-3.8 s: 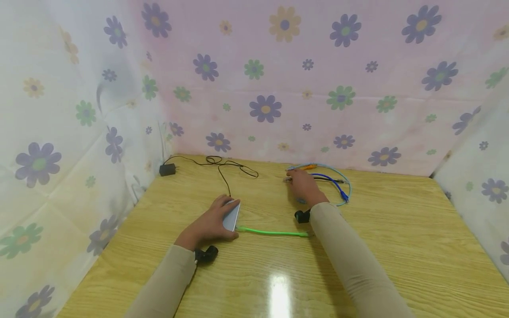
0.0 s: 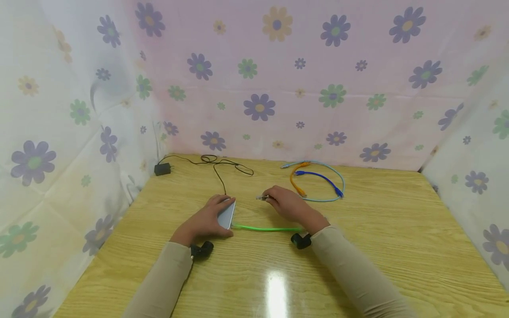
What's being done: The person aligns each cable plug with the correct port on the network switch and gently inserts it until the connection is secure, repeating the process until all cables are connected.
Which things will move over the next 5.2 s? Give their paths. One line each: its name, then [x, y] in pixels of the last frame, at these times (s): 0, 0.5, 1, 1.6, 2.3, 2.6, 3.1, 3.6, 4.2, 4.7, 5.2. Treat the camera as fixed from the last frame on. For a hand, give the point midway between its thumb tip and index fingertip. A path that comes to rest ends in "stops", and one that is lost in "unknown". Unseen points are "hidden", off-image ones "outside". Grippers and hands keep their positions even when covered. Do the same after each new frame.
black ethernet cable: [266, 197] [301, 214] [296, 221] [287, 226] [291, 218] [287, 220] [283, 226] [283, 229] [282, 234] [283, 233] [284, 230]
right hand: [260, 199] [250, 208] [244, 213] [239, 218] [244, 213] [240, 214] [236, 218] stops

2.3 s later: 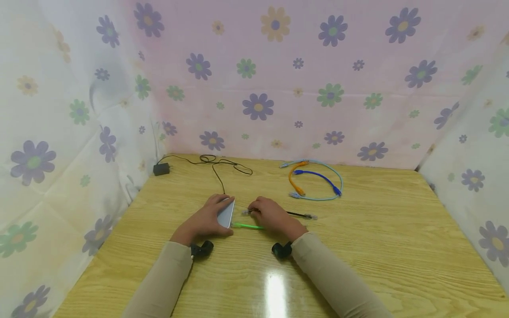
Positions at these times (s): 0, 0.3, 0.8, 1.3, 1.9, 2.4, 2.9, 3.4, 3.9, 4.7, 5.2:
black ethernet cable: [289, 213] [286, 215] [282, 221] [282, 225] [281, 229] [282, 229] [284, 225] [282, 222] [281, 223] [283, 223] [290, 216]
right hand: [243, 212] [239, 213] [235, 217] stops

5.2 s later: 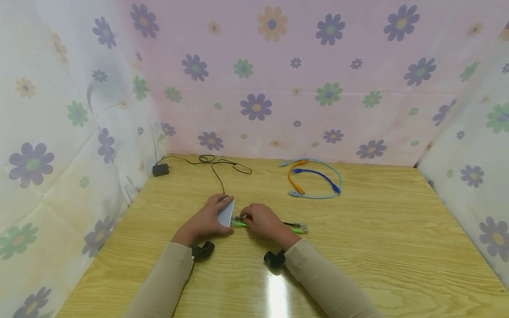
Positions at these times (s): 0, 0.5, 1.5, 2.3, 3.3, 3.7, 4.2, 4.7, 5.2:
black ethernet cable: [285, 223] [259, 229] stops
orange ethernet cable: [289, 175] [289, 175] [289, 175] [289, 175] [283, 174] [280, 172] [279, 174] [274, 185] [270, 188]
right hand: [236, 219] [244, 213] [275, 191] [289, 186] [289, 186] [279, 184] [272, 185] [268, 190] [260, 199]

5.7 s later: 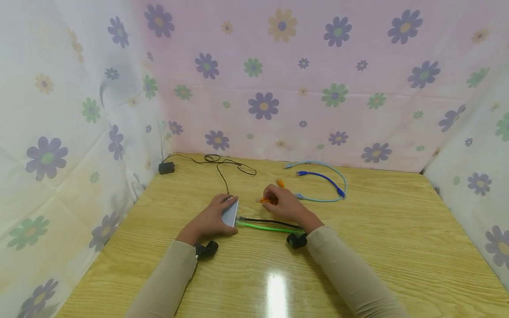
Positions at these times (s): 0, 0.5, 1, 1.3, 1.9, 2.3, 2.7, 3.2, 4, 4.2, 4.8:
orange ethernet cable: [281, 187] [280, 192] [280, 194] [279, 196] [280, 197] [277, 198] [276, 199] stops
right hand: [258, 202] [250, 206] [246, 209] [243, 210] [241, 210] stops

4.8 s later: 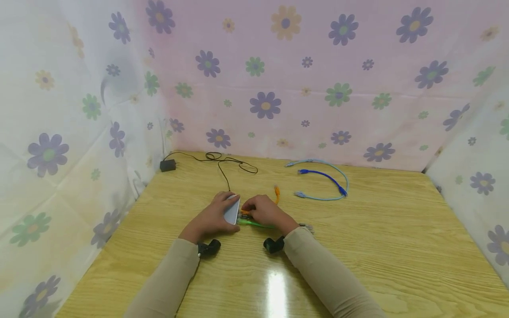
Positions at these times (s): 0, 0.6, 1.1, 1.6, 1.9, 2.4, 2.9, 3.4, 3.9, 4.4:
right hand: [240, 211] [239, 211] [239, 211] [244, 212] [250, 211] [263, 199] [277, 186] [287, 175] [294, 170] [300, 172]

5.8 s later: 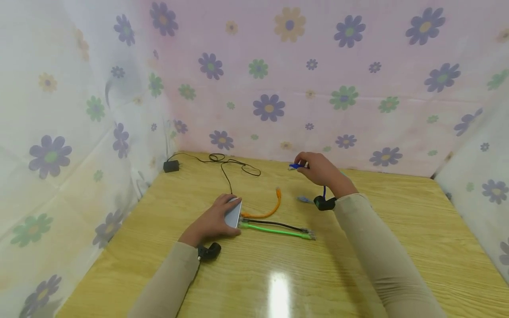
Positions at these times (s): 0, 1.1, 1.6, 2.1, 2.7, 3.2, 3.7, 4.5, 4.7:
dark blue ethernet cable: [324, 188] [305, 184] [273, 178] [262, 193] [281, 191] [281, 195] [280, 198] stops
right hand: [290, 167] [277, 163] [267, 179] [256, 193] [248, 204] [247, 206] [244, 209] stops

